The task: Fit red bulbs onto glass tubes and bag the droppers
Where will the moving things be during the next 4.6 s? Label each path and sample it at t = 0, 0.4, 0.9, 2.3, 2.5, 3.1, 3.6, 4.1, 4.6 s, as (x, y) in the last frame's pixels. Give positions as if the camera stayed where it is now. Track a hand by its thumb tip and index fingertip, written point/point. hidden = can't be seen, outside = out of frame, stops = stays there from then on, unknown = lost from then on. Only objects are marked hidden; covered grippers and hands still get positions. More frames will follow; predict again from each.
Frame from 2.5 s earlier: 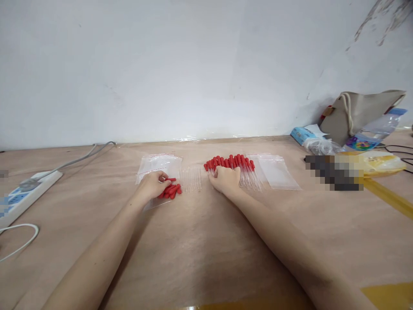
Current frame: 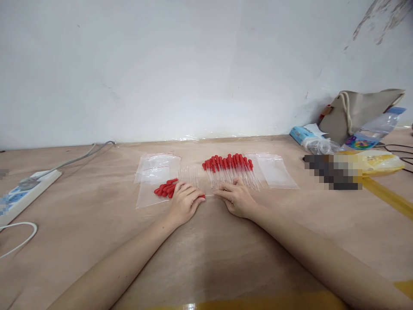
red rubber bulb: (202, 197) (200, 197) (210, 172) hidden hidden hidden hidden hidden hidden
clear glass tube: (213, 195) (209, 197) (219, 181) hidden hidden hidden hidden hidden hidden
red rubber bulb: hidden hidden hidden (173, 175) (171, 171) (200, 189) (199, 192) (202, 198) (202, 200)
clear glass tube: hidden hidden hidden (198, 172) (211, 170) (215, 187) (213, 193) (213, 197) (211, 200)
left hand: (205, 197)/(205, 198) (204, 197)/(203, 198) (187, 183)/(185, 176) (172, 176)/(171, 178) (171, 173)/(170, 172) (198, 190)/(204, 186) (202, 193)/(204, 192) (204, 199)/(207, 199) (207, 203)/(207, 203)
right hand: (224, 195)/(214, 195) (218, 196)/(212, 197) (223, 183)/(223, 188) (200, 174)/(202, 178) (213, 171)/(213, 174) (224, 191)/(220, 190) (221, 196)/(217, 195) (222, 196)/(217, 198) (219, 199)/(217, 202)

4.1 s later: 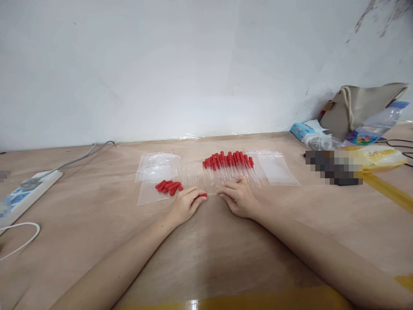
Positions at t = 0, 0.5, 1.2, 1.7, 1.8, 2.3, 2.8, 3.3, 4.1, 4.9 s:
red rubber bulb: (203, 195) (203, 198) (201, 178) (199, 165) stops
clear glass tube: (214, 195) (213, 197) (212, 176) (199, 178) stops
red rubber bulb: hidden hidden hidden hidden hidden (156, 179) (187, 178) (199, 189) (203, 197) (202, 197)
clear glass tube: hidden hidden hidden hidden hidden hidden (216, 184) (213, 189) (214, 195) (211, 198)
left hand: (205, 197)/(208, 197) (208, 201)/(208, 201) (170, 171)/(168, 174) (167, 177)/(162, 179) (167, 177)/(162, 180) (168, 178)/(162, 184) (189, 179)/(187, 177) (201, 191)/(203, 190) (205, 199)/(206, 199) (205, 199)/(206, 198)
right hand: (223, 194)/(218, 195) (220, 197)/(218, 200) (214, 172)/(216, 180) (202, 170)/(205, 173) (202, 171)/(204, 175) (206, 171)/(209, 173) (227, 186)/(221, 184) (225, 190)/(219, 190) (225, 194)/(219, 195) (218, 196)/(216, 200)

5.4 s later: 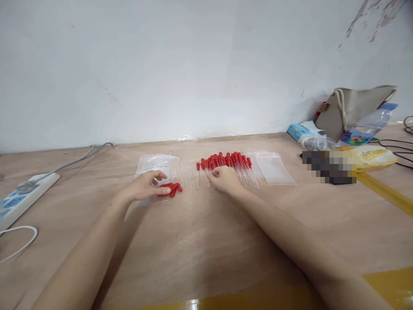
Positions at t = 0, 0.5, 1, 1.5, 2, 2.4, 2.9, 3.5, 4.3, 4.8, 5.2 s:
red rubber bulb: hidden hidden (164, 180) (160, 176) (193, 188) (201, 197) (203, 199) (203, 202) (210, 162) hidden hidden
clear glass tube: hidden hidden hidden (195, 172) (206, 167) (217, 192) (214, 198) (211, 201) hidden hidden hidden
left hand: (170, 189)/(166, 179) (169, 187)/(169, 181) (167, 183)/(167, 181) (164, 173)/(160, 174) (197, 189)/(197, 186) (206, 198)/(208, 196) (206, 201)/(208, 201) (207, 203)/(207, 205) (172, 178)/(170, 176) (167, 177)/(168, 178) (167, 179)/(167, 180)
right hand: (208, 175)/(212, 183) (201, 171)/(206, 176) (194, 175)/(198, 175) (195, 174)/(199, 177) (208, 170)/(207, 171) (225, 195)/(219, 193) (222, 198)/(215, 198) (218, 199)/(215, 201) (207, 168)/(209, 173) (197, 175)/(200, 178) (196, 175)/(198, 176)

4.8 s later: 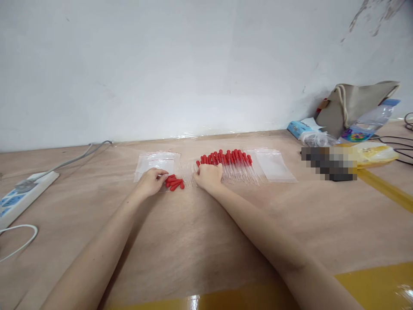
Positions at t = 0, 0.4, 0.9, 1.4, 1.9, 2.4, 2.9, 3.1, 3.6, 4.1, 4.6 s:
red rubber bulb: hidden (164, 178) (198, 183) (201, 190) (205, 196) (205, 199) (210, 174) (215, 163) hidden hidden hidden
clear glass tube: hidden (194, 170) (219, 181) (215, 190) (216, 195) (214, 198) (220, 185) (219, 173) hidden hidden hidden
red rubber bulb: hidden hidden hidden hidden hidden hidden hidden hidden (165, 180) (175, 172) (187, 176)
left hand: (167, 175)/(168, 176) (168, 176)/(167, 178) (198, 185)/(201, 182) (205, 192)/(205, 191) (206, 197)/(209, 197) (208, 200)/(209, 200) (185, 176)/(183, 174) (176, 177)/(174, 178) (175, 177)/(174, 182) (172, 171)/(173, 174) (187, 178)/(189, 178)
right hand: (198, 172)/(200, 175) (197, 173)/(199, 174) (227, 185)/(221, 182) (224, 193)/(219, 192) (225, 192)/(217, 194) (220, 197)/(216, 199) (222, 185)/(223, 190) (217, 171)/(220, 178) (204, 166)/(207, 169) (188, 173)/(192, 176) (201, 169)/(203, 172)

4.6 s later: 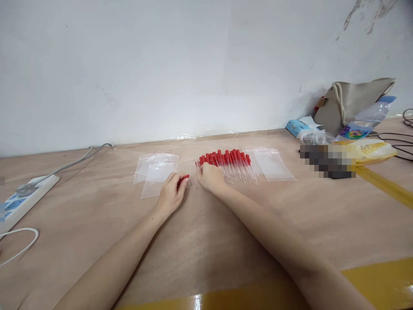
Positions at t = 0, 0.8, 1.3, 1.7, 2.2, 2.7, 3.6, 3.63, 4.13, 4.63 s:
red rubber bulb: (185, 177) (201, 195) (206, 199) (205, 199) (201, 194) (223, 162) (227, 157) (226, 158) hidden hidden
clear glass tube: (197, 168) (214, 193) (215, 199) (213, 198) (210, 194) (228, 171) (229, 167) (229, 167) hidden hidden
red rubber bulb: hidden hidden hidden hidden hidden hidden (167, 180) (167, 180) (166, 172) (168, 171)
left hand: (186, 179)/(188, 179) (205, 196)/(207, 194) (208, 201)/(210, 202) (209, 202)/(209, 202) (204, 196)/(207, 196) (178, 179)/(175, 177) (174, 181)/(174, 180) (174, 181)/(174, 179) (169, 173)/(169, 170) (170, 173)/(170, 165)
right hand: (199, 169)/(201, 173) (221, 196)/(219, 196) (221, 196)/(218, 198) (219, 197)/(220, 202) (214, 195)/(212, 198) (224, 169)/(224, 169) (226, 162)/(228, 162) (226, 162)/(228, 162) (194, 176)/(195, 175) (190, 177)/(192, 172)

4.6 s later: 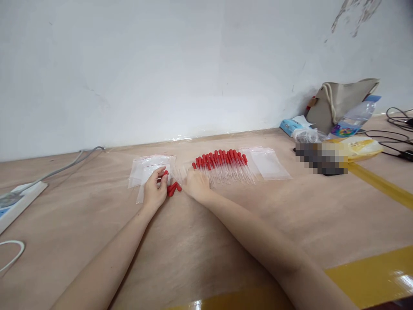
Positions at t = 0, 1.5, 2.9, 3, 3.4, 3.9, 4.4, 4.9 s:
red rubber bulb: (165, 174) (204, 202) (214, 163) (214, 162) hidden hidden hidden hidden
clear glass tube: (185, 175) (214, 198) (219, 172) (217, 170) hidden hidden hidden hidden
red rubber bulb: hidden hidden hidden hidden (171, 183) (176, 181) (181, 180) (198, 190)
clear glass tube: hidden hidden hidden hidden hidden hidden (204, 167) (214, 187)
left hand: (167, 175)/(166, 168) (205, 203)/(209, 204) (172, 185)/(166, 182) (173, 188)/(166, 181) (178, 183)/(179, 178) (182, 182)/(184, 180) (180, 179)/(183, 179) (196, 193)/(201, 188)
right hand: (187, 179)/(189, 174) (221, 197)/(216, 197) (218, 170)/(222, 176) (215, 166)/(219, 173) (209, 168)/(214, 173) (193, 177)/(197, 178) (206, 174)/(208, 178) (220, 191)/(217, 190)

